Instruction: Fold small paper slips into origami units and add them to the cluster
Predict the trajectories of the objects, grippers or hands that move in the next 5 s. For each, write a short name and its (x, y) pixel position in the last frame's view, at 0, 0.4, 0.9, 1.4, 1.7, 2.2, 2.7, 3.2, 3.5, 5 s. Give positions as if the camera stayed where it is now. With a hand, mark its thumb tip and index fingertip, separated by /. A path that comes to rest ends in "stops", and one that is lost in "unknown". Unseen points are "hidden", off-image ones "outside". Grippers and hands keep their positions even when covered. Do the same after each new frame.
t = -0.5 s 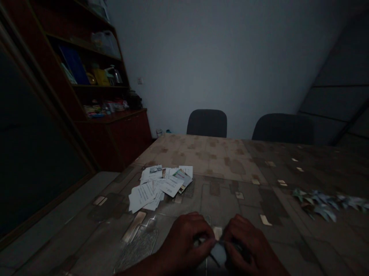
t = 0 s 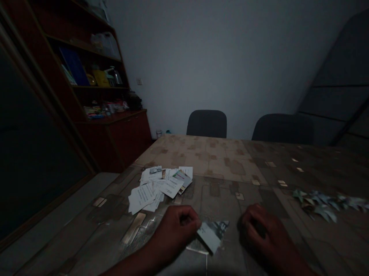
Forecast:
small printed paper slip: (212, 234) (214, 242) (219, 233) (215, 238) (219, 237) (216, 244) (216, 246) (217, 246) (217, 245) (214, 238)
left hand: (199, 225)/(198, 233) (204, 229)/(199, 232) (209, 223)/(211, 216) (212, 230)/(211, 238) (205, 236)/(212, 240) (207, 242)/(204, 254) (209, 245)/(207, 257) (212, 259)/(207, 262) (207, 259)/(205, 264) outside/(216, 256)
right hand: (245, 222)/(244, 233) (229, 244)/(220, 235) (233, 232)/(230, 234) (233, 237)/(226, 215) (232, 240)/(226, 240) (225, 245)/(223, 249) (225, 245)/(225, 254) (225, 245)/(232, 263) (224, 256)/(225, 262) (218, 231)/(226, 244)

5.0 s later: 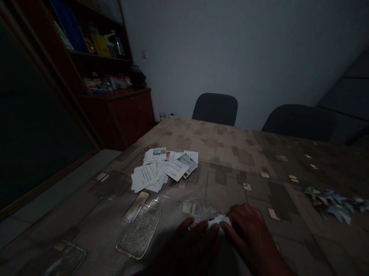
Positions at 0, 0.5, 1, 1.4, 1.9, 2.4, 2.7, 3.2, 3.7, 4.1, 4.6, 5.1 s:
left hand: (211, 260)/(219, 241) (211, 255)/(215, 239) (210, 255)/(214, 239) (210, 254)/(211, 242) (214, 251)/(217, 240) (215, 250)/(216, 239) (210, 248)/(214, 238) (205, 245)/(206, 241) (203, 248)/(205, 242) (206, 247)/(205, 246) (213, 247)/(215, 239) (215, 258)/(218, 240)
right hand: (223, 219)/(229, 231) (223, 222)/(229, 230) (223, 223)/(231, 230) (225, 220)/(231, 230) (225, 220)/(231, 230) (234, 239)/(229, 242) (235, 242)/(227, 241) (235, 243)/(223, 236) (239, 239)/(230, 234) (238, 229)/(232, 228) (227, 220)/(230, 225) (226, 219)/(229, 226)

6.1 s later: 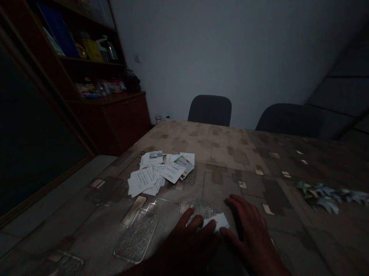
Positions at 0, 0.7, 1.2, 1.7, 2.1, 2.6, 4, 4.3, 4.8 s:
small printed paper slip: (218, 223) (216, 224) (213, 225) (215, 226) (216, 226) (214, 222) (218, 224) (218, 229) (216, 216)
left hand: (216, 263)/(220, 235) (213, 257)/(218, 236) (199, 244)/(203, 242) unknown
right hand: (226, 225)/(227, 202) (229, 223)/(227, 203) (227, 223)/(225, 202) (235, 220)/(230, 201) (223, 233)/(215, 220) (222, 221)/(216, 225) (232, 214)/(231, 223) (230, 217)/(230, 227) (233, 213)/(225, 216)

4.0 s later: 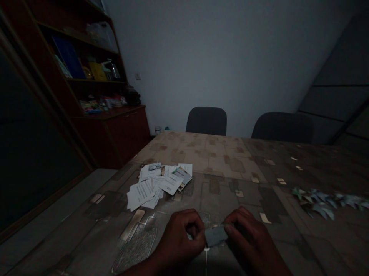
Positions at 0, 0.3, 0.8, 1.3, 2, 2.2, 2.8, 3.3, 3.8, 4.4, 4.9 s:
small printed paper slip: (216, 235) (216, 241) (213, 226) (216, 231) (216, 236) (214, 235) (212, 237) (213, 238) (214, 238) (211, 237) (210, 238)
left hand: (198, 235)/(201, 240) (203, 227)/(205, 231) (214, 224)/(203, 228) (214, 232)/(204, 239) (220, 251)/(211, 221) (217, 249)/(212, 220) (203, 238)/(205, 206) (195, 239)/(209, 221) (193, 243)/(205, 237) (201, 244)/(200, 244) (199, 241)/(197, 242)
right hand: (228, 224)/(228, 234) (226, 227)/(227, 237) (228, 222)/(222, 226) (227, 227)/(226, 233) (228, 245)/(224, 224) (226, 245)/(223, 227) (225, 241)/(223, 233) (227, 239)/(217, 241) (228, 243)/(219, 242) (217, 242)/(223, 249) (219, 237)/(224, 241)

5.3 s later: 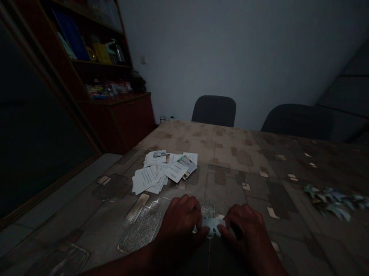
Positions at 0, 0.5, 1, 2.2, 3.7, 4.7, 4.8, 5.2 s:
left hand: (203, 230)/(199, 228) (203, 227)/(199, 222) (209, 230)/(206, 231) (208, 239)/(206, 240) (207, 246)/(211, 244) (205, 246)/(210, 240) stops
right hand: (222, 227)/(226, 230) (223, 225)/(227, 228) (224, 225)/(225, 224) (226, 226)/(228, 224) (230, 233)/(224, 228) (216, 222)/(220, 225) stops

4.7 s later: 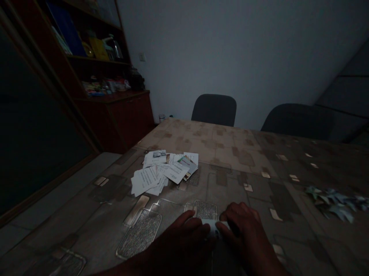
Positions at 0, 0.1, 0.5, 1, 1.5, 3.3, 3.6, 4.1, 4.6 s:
left hand: (207, 249)/(212, 243) (207, 248)/(212, 243) (207, 251)/(213, 243) (207, 248)/(213, 243) (207, 247)/(210, 245) (200, 238)/(205, 237) (200, 238)/(205, 235) (208, 237)/(209, 240) (209, 248)/(209, 230)
right hand: (217, 224)/(221, 227) (217, 225)/(222, 228) (216, 225)/(221, 228) (217, 227)/(221, 230) (218, 225)/(223, 226) (218, 238)/(216, 242) (242, 253)/(229, 243) (245, 254)/(229, 243) (230, 238)/(229, 220)

